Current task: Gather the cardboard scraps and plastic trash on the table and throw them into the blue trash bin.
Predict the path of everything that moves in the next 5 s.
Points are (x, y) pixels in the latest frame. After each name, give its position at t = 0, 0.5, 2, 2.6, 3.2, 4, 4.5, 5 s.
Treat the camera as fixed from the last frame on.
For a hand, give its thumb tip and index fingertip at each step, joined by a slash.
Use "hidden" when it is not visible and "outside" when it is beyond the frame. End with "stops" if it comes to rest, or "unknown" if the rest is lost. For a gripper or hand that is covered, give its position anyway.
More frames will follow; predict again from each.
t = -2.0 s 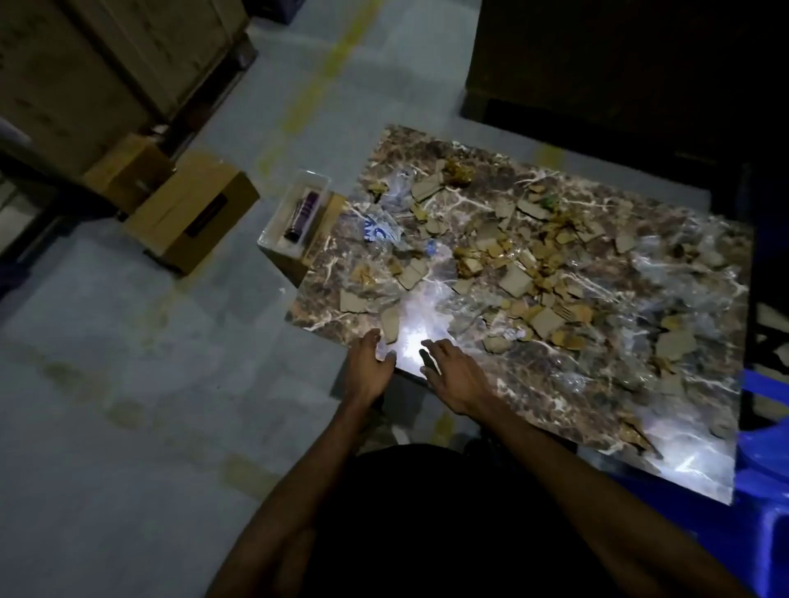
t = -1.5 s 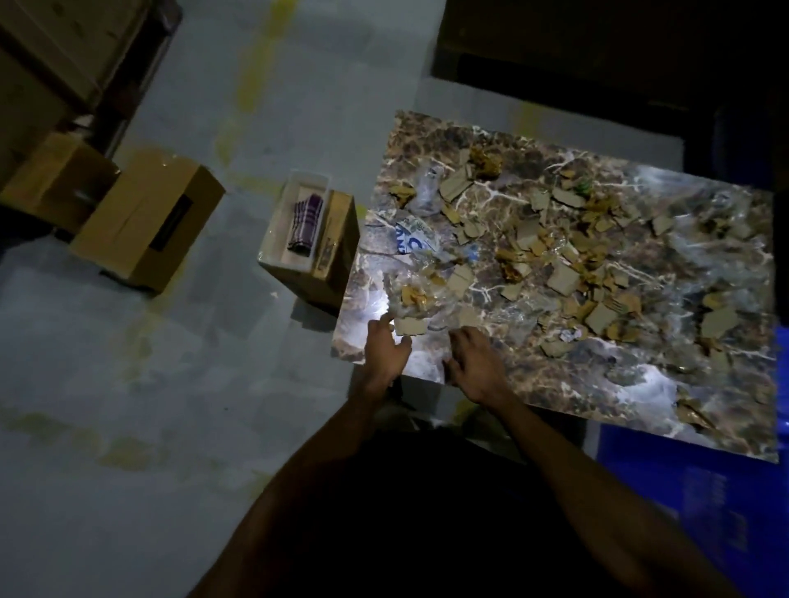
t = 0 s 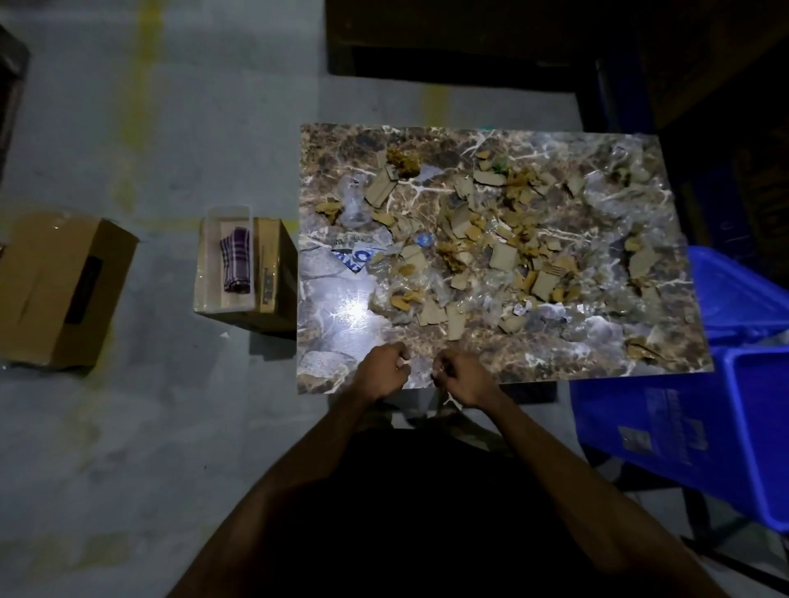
pile of cardboard scraps and clear plastic: (487, 247) (487, 247) (491, 234) (509, 238) (502, 239) (512, 234) (533, 240) (521, 232)
left hand: (406, 368)/(406, 363) (444, 383)/(444, 363) (526, 352)/(529, 323) (585, 374)/(571, 339) (612, 364)/(598, 342) (643, 345)/(634, 361) (685, 327)/(658, 317) (670, 313)/(645, 302)
right hand: (434, 371)/(438, 373) (501, 359)/(522, 333) (554, 323)/(563, 308) (620, 353)/(636, 326) (665, 315)/(677, 298) (654, 318)/(650, 286) (671, 309)/(670, 277) (672, 272)/(667, 252)

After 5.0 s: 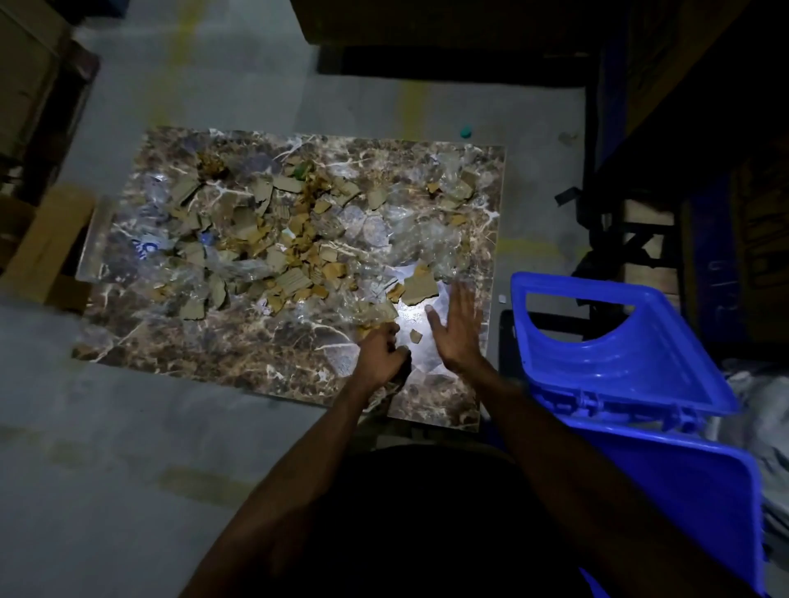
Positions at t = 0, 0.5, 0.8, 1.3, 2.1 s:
pile of cardboard scraps and clear plastic: (302, 240) (285, 230) (290, 232) (301, 228) (296, 234)
left hand: (406, 350)/(398, 333) (385, 333)/(386, 308) (379, 338)/(386, 307) (388, 339)/(393, 304) (409, 345)/(389, 297)
right hand: (430, 304)/(454, 282) (453, 288)/(463, 280) (405, 284)/(434, 259) (429, 263)/(450, 245) (424, 264)/(433, 243)

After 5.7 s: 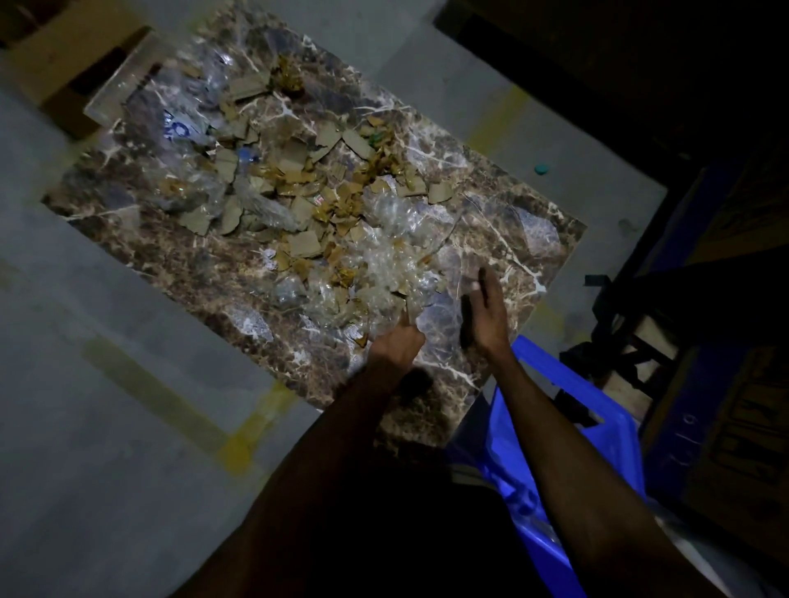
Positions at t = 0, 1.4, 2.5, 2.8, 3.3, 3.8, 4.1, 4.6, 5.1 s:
pile of cardboard scraps and clear plastic: (314, 203) (303, 208) (316, 186) (316, 186) (294, 179) (299, 177) (304, 178) (280, 162) (278, 143)
blue and white printed wrapper: (178, 126) (178, 126) (178, 126) (178, 126) (178, 126) (178, 126) (178, 126) (179, 103) (157, 99)
left hand: (407, 341)/(406, 340) (292, 366)/(302, 362) (192, 271)/(201, 270) (134, 259)/(145, 222) (133, 241)/(129, 173) (109, 211)/(125, 171) (114, 171)/(129, 114) (113, 148)/(138, 80) (130, 123)/(150, 62)
right hand: (471, 285)/(481, 269) (332, 376)/(345, 366) (240, 296)/(245, 292) (182, 263)/(197, 257) (121, 243)/(127, 214) (123, 201)/(137, 183) (144, 170)/(152, 141) (126, 108)/(154, 91) (138, 85)/(163, 84)

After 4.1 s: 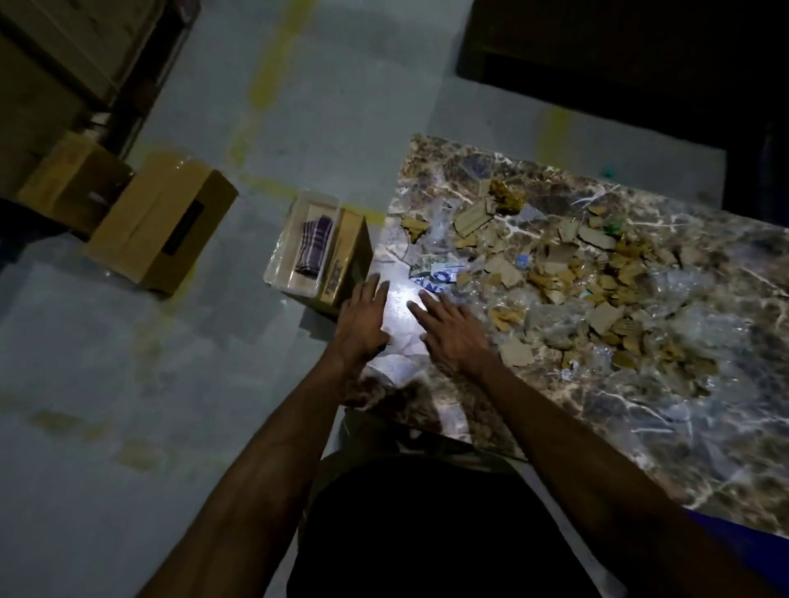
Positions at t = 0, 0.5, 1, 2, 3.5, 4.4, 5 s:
pile of cardboard scraps and clear plastic: (573, 290) (565, 286) (568, 271) (605, 290) (612, 282) (607, 301) (595, 300)
blue and white printed wrapper: (435, 275) (446, 262) (447, 270) (450, 289) (450, 289) (450, 289) (469, 303)
left hand: (389, 344)/(382, 285) (384, 323)/(383, 251) (382, 292)/(386, 229) (403, 246)/(438, 204) (406, 257)/(437, 205) (410, 255)/(434, 212) (410, 333)/(403, 323)
right hand: (423, 335)/(416, 303) (388, 282)/(396, 255) (405, 259)/(413, 247) (455, 253)/(465, 231) (504, 214)/(500, 210) (456, 280)/(452, 256) (470, 334)/(462, 308)

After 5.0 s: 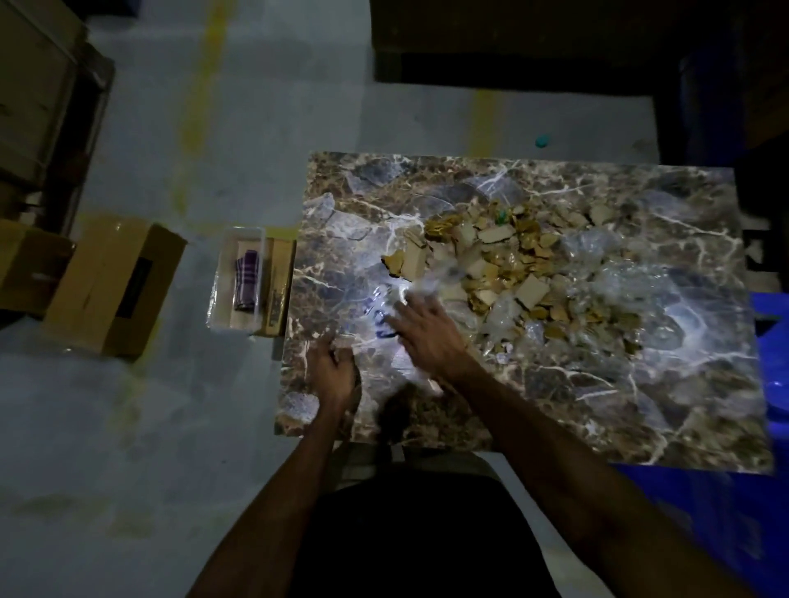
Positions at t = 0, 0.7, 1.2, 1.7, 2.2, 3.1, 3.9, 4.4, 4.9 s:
pile of cardboard scraps and clear plastic: (518, 277) (515, 285) (542, 280) (549, 275) (548, 269) (533, 274) (544, 280) (544, 278) (538, 273)
blue and white printed wrapper: (387, 311) (391, 302) (391, 302) (391, 302) (391, 302) (422, 296) (446, 316) (475, 319) (552, 348)
left hand: (344, 352)/(337, 342) (452, 365)/(447, 337) (457, 333)/(445, 320) (462, 327)/(446, 322) (446, 323)/(440, 311) (460, 318)/(433, 304) (482, 366)/(471, 372) (451, 318)/(435, 324) (488, 279)/(482, 265)
right hand: (399, 339)/(386, 315) (467, 336)/(485, 315) (537, 329)/(544, 302) (585, 315)/(607, 287) (629, 313)/(612, 301) (588, 324)/(615, 307) (577, 374)/(613, 355) (652, 310)/(664, 303) (622, 274)/(605, 266)

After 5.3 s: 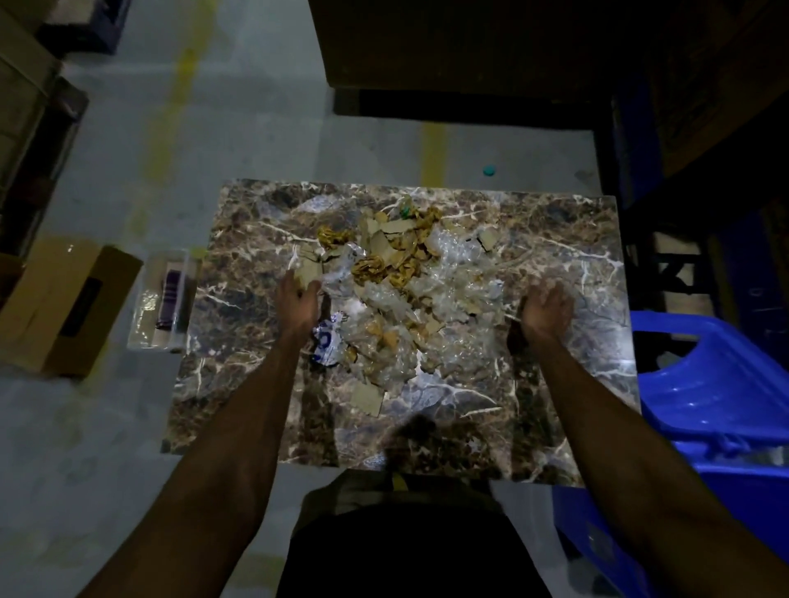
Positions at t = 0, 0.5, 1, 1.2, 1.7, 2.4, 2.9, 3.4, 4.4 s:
pile of cardboard scraps and clear plastic: (407, 290) (412, 294) (413, 290) (410, 286) (412, 284) (406, 273) (392, 276) stops
bunch of crumpled clear plastic and scraps: hidden hidden (423, 363) (430, 359) (451, 369) (416, 365) (427, 356) (429, 354) (474, 304)
left hand: (320, 279)/(296, 273) (344, 289)/(335, 284) (390, 358)/(374, 338) (409, 377)/(406, 347) (378, 376)/(383, 349) (391, 368)/(367, 350) (424, 368)/(406, 358) (431, 362)/(409, 348) (468, 312)/(454, 276)
right hand: (535, 286)/(555, 288) (498, 294)/(501, 289) (454, 348)/(463, 332) (441, 354)/(452, 325) (486, 349)/(494, 332) (439, 347)/(446, 330) (436, 354)/(435, 337) (430, 353)/(428, 329) (483, 314)/(503, 278)

